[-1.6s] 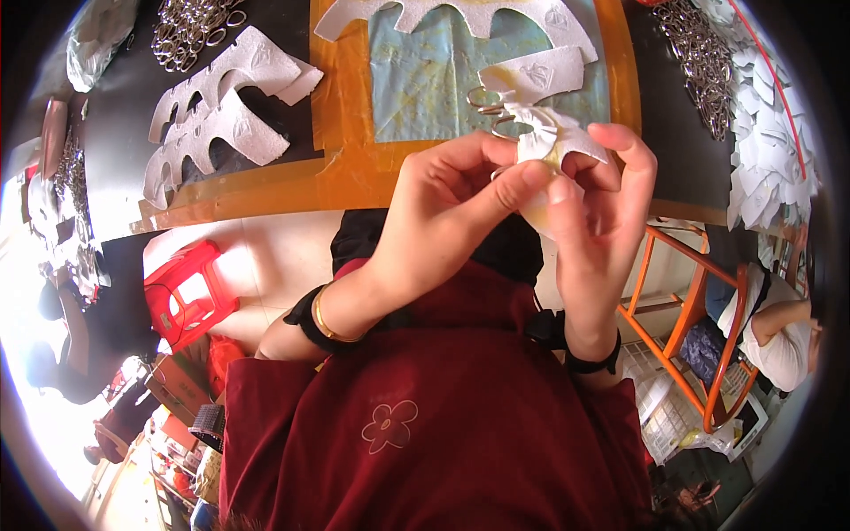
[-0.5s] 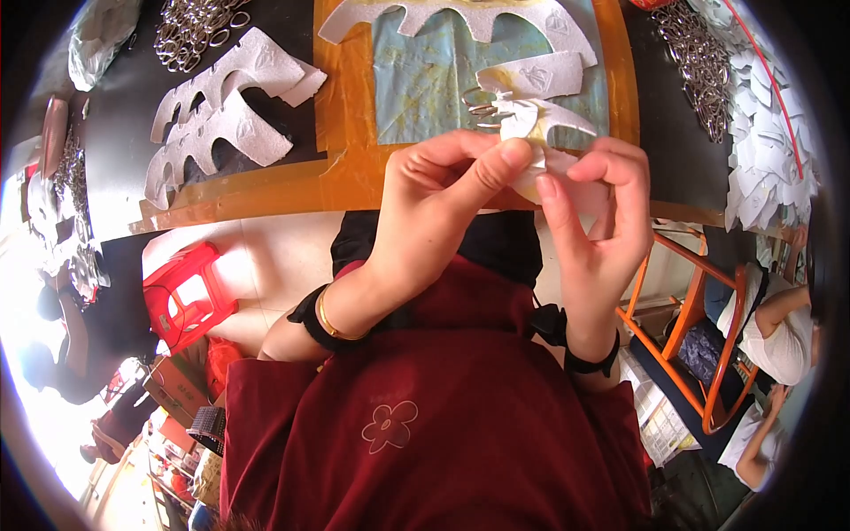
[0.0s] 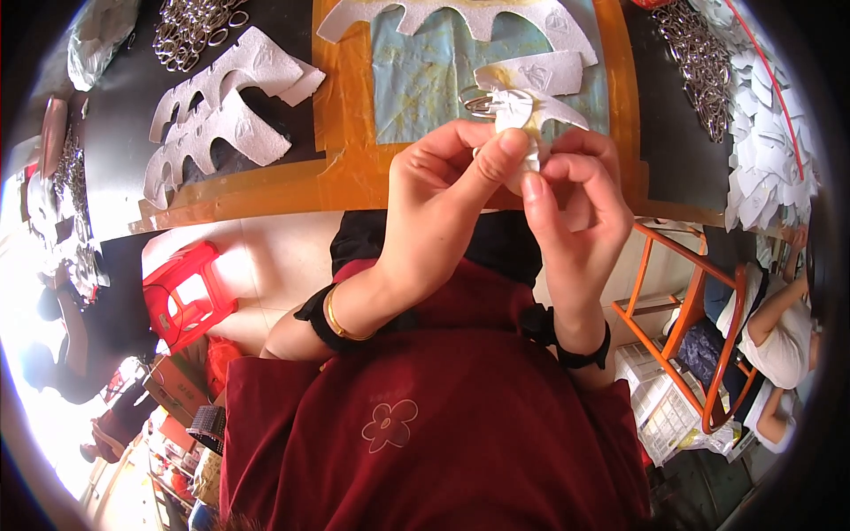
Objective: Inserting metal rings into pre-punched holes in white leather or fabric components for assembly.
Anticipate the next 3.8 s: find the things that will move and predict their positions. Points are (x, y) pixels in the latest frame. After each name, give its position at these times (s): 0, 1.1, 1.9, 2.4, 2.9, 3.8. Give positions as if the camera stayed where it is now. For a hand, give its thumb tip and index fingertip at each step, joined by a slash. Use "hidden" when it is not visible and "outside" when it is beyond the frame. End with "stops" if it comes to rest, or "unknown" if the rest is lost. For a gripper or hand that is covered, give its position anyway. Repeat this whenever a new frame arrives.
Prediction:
white leather strip with metal rings: (523, 112) (523, 120) (525, 129) (522, 127) (520, 131) (516, 132)
left hand: (511, 147)/(526, 152) (512, 163)/(515, 151) (504, 193)/(506, 158) (500, 202)/(504, 162) (509, 217)/(505, 165) (492, 222)/(478, 209)
right hand: (526, 183)/(542, 175) (537, 165)/(542, 135) (535, 179)/(502, 170) (556, 162)/(507, 176) (522, 209)/(498, 184) (537, 211)/(524, 192)

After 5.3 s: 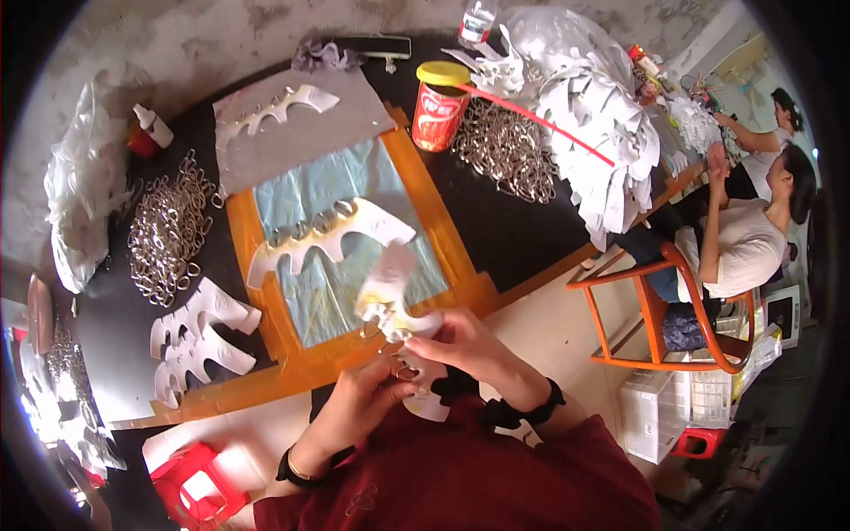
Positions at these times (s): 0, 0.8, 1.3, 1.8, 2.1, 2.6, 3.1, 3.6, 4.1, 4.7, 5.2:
white leather strip with metal rings: (400, 323) (382, 293) (571, 188) hidden hidden hidden hidden hidden hidden hidden hidden
white leather strip with metal rings: (329, 235) (329, 235) (329, 235) (324, 215) (340, 235) (380, 316) (393, 329) (368, 313) (372, 338) (381, 337) (380, 331)
left hand: (411, 389)/(401, 378) (386, 326)/(376, 309) (356, 338)/(343, 288) (259, 259)/(248, 252) (283, 277)/(291, 284) (380, 383)/(397, 369) (357, 367)/(399, 358) (305, 357)/(297, 325) (416, 375)/(420, 374) (426, 357)/(434, 343) (427, 349)/(430, 332)
right hand: (408, 339)/(399, 334) (398, 326)/(400, 313) (598, 180)/(578, 158) (652, 71)/(633, 57) (469, 264)/(448, 264) (402, 381)/(411, 386) (433, 378)/(441, 386) (419, 282)/(407, 256) (439, 370)/(450, 349) (455, 360)/(466, 341) (435, 328)/(429, 318)

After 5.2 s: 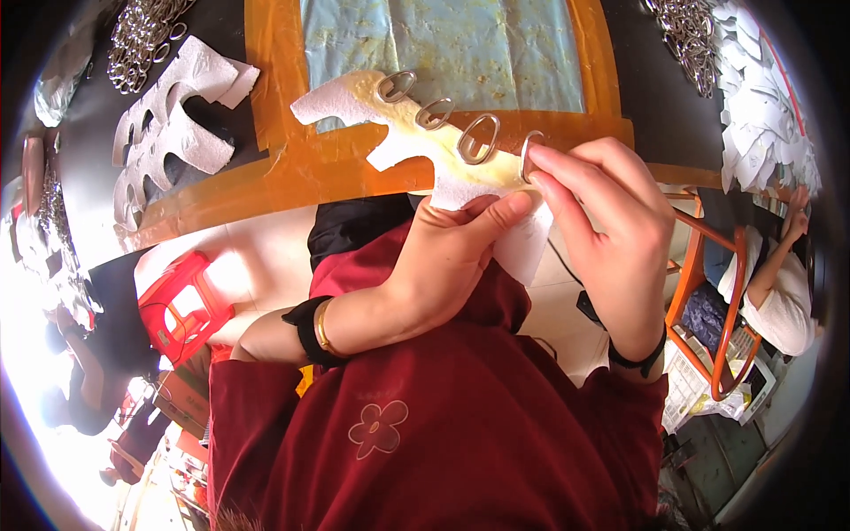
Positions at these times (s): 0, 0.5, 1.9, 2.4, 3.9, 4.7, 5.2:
white leather strip with metal rings: (445, 149) (458, 96) (444, 77) (448, 74) (483, 81) (481, 83) (470, 86)
left hand: (513, 201)/(526, 176) (526, 207)/(538, 178) (539, 108)/(535, 47) (523, 106)/(531, 59) (520, 106)/(512, 100) (508, 104)/(499, 99) (519, 104)/(510, 100)
right hand: (544, 176)/(545, 155) (560, 96)/(567, 90) (558, 97)/(569, 86) (560, 127)/(567, 116) (544, 130)/(551, 125) (540, 135)/(553, 127) (542, 119)/(568, 123)

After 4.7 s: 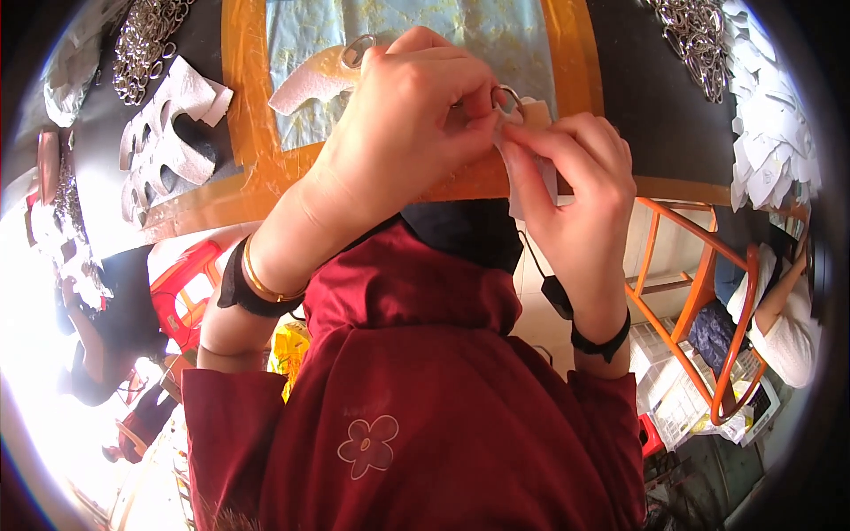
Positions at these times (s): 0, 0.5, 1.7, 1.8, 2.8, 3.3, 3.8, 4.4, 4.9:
left hand: (477, 114)/(465, 110) (488, 114)/(477, 110) (495, 116)/(509, 99) (496, 116)/(509, 99) (507, 111)/(515, 94) (505, 109)/(516, 94) (512, 109)/(511, 96) (506, 105)/(518, 87) (500, 110)/(484, 79)
right hand: (512, 146)/(522, 139) (515, 129)/(540, 134) (517, 131)/(536, 133) (517, 129)/(536, 133) (519, 123)/(535, 126) (531, 131)/(548, 115) (511, 126)/(528, 123) (543, 109)/(561, 110) (543, 109)/(566, 120)

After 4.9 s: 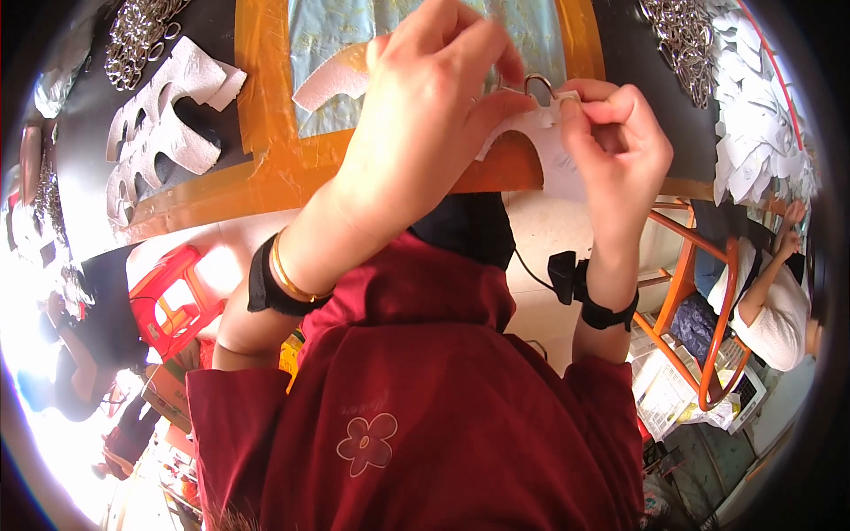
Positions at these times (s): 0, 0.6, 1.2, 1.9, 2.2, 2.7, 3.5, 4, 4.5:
white leather strip with metal rings: (471, 93) (455, 99) (459, 145) (477, 188) (483, 203) (498, 198) (473, 189) (525, 121) (539, 115)
left hand: (516, 108)/(506, 78) (509, 115)/(497, 102) (474, 155)/(463, 156) (501, 219)/(419, 150) (487, 199)/(426, 181) (484, 195)/(414, 161) (492, 194)/(498, 67) (512, 102)/(504, 91) (550, 90)/(552, 76)
right hand: (556, 109)/(577, 120) (554, 126)/(580, 135) (552, 148)/(581, 123) (541, 165)/(507, 124) (542, 191)/(531, 144) (563, 165)/(538, 135) (592, 141)/(617, 98) (625, 95)/(649, 78) (558, 84)/(597, 81)

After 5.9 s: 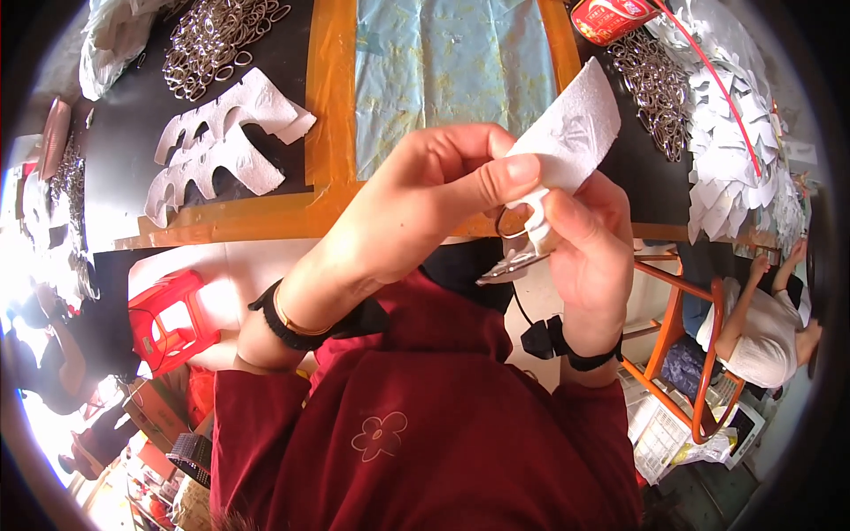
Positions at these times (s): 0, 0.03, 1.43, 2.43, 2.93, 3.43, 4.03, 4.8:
white leather strip with metal rings: (542, 199) (542, 200) (505, 200) (479, 168) (479, 237) (484, 237) (491, 235) (476, 224)
left hand: (532, 155)/(526, 187) (531, 149)/(530, 190) (519, 158)/(505, 158) (482, 285)/(492, 289) (492, 256)/(498, 267) (498, 263)/(502, 259) (504, 261)/(511, 264) (511, 271)/(511, 243)
right hand: (554, 196)/(526, 170) (556, 196)/(523, 166) (539, 182)/(507, 171) (555, 196)/(568, 141) (532, 318)/(566, 257) (534, 324)/(571, 274) (550, 307)/(589, 266) (541, 232)/(543, 225)

